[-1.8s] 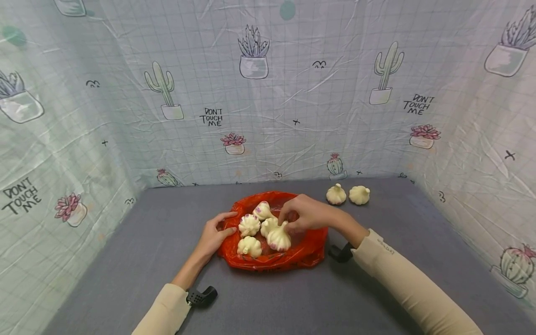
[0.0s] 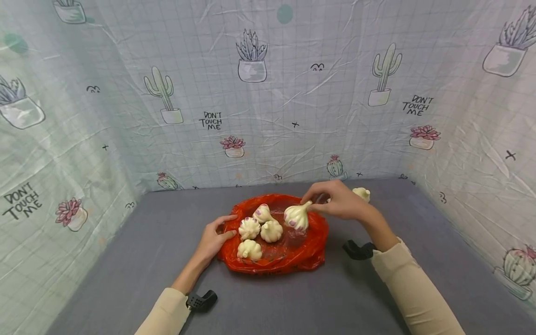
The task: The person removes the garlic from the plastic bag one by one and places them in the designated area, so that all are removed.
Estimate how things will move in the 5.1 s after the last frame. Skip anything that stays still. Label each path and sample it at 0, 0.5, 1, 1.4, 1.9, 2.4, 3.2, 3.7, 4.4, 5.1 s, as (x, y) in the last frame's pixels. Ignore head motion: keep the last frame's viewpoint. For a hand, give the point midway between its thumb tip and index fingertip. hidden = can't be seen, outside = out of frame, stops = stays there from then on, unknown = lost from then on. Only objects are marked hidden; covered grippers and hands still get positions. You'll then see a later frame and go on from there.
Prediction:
white garlic bulb with long stem: (296, 217) (305, 209) (311, 205) (316, 202) (321, 197) (328, 193) (342, 185) (350, 183) (366, 179) (380, 179)
right hand: (303, 208) (313, 202) (320, 197) (324, 195) (330, 190) (336, 186) (353, 178) (361, 176) (379, 173) (392, 173)

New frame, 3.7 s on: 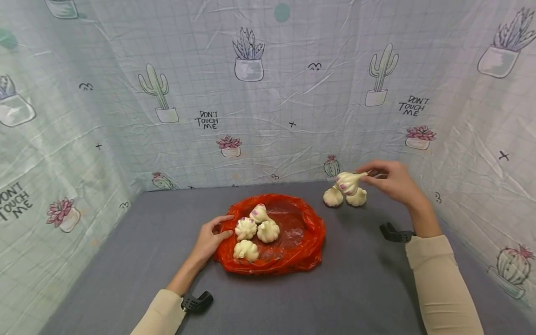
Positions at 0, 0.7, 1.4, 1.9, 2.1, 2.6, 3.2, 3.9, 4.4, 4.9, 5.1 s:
white garlic bulb with long stem: (348, 183) (363, 179) (377, 179) (382, 185) (382, 188) (379, 191) stops
right hand: (358, 176) (376, 173) (389, 173) (391, 179) (391, 182) (387, 185) stops

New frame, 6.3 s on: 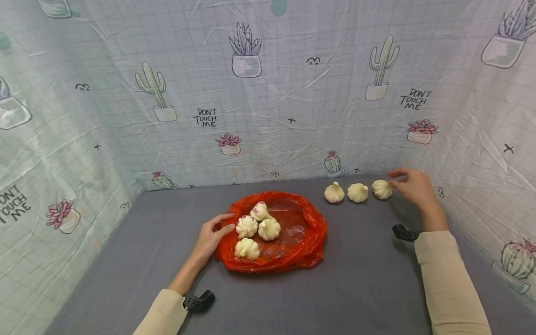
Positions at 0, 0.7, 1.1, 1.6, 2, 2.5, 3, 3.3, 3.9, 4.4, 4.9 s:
right hand: (388, 179) (369, 173) (359, 172) (351, 174) (342, 176) (332, 179) (312, 187) (299, 190) (274, 200) (263, 212) (257, 223)

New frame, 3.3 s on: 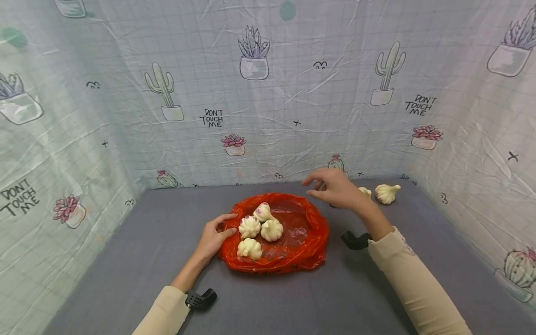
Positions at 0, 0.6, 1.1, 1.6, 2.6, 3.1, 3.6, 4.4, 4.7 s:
white garlic bulb: (271, 230) (271, 230) (271, 230) (271, 230) (272, 230) (274, 229) (274, 225) (281, 213) (287, 208)
right hand: (304, 192) (279, 201) (267, 212) (261, 223) (265, 229) (266, 226) (268, 220) (279, 207) (286, 203)

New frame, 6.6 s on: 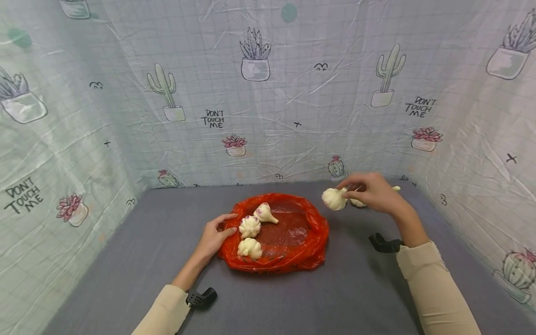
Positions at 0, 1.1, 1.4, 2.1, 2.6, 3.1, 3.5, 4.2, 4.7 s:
white garlic bulb: (334, 198) (337, 207) (338, 210) (338, 213) (339, 213) (339, 214) (339, 215) (333, 215) (333, 216)
right hand: (340, 194) (341, 200) (342, 203) (341, 207) (341, 206) (340, 208) (339, 208) (335, 208) (327, 212)

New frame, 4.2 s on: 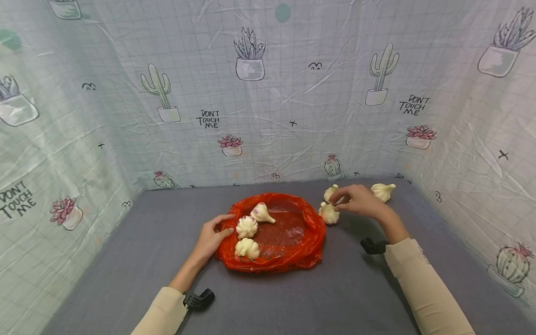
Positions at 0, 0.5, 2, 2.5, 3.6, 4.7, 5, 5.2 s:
right hand: (331, 207) (323, 210) (330, 210) (332, 204) (302, 203) (243, 240) (238, 251) (237, 254)

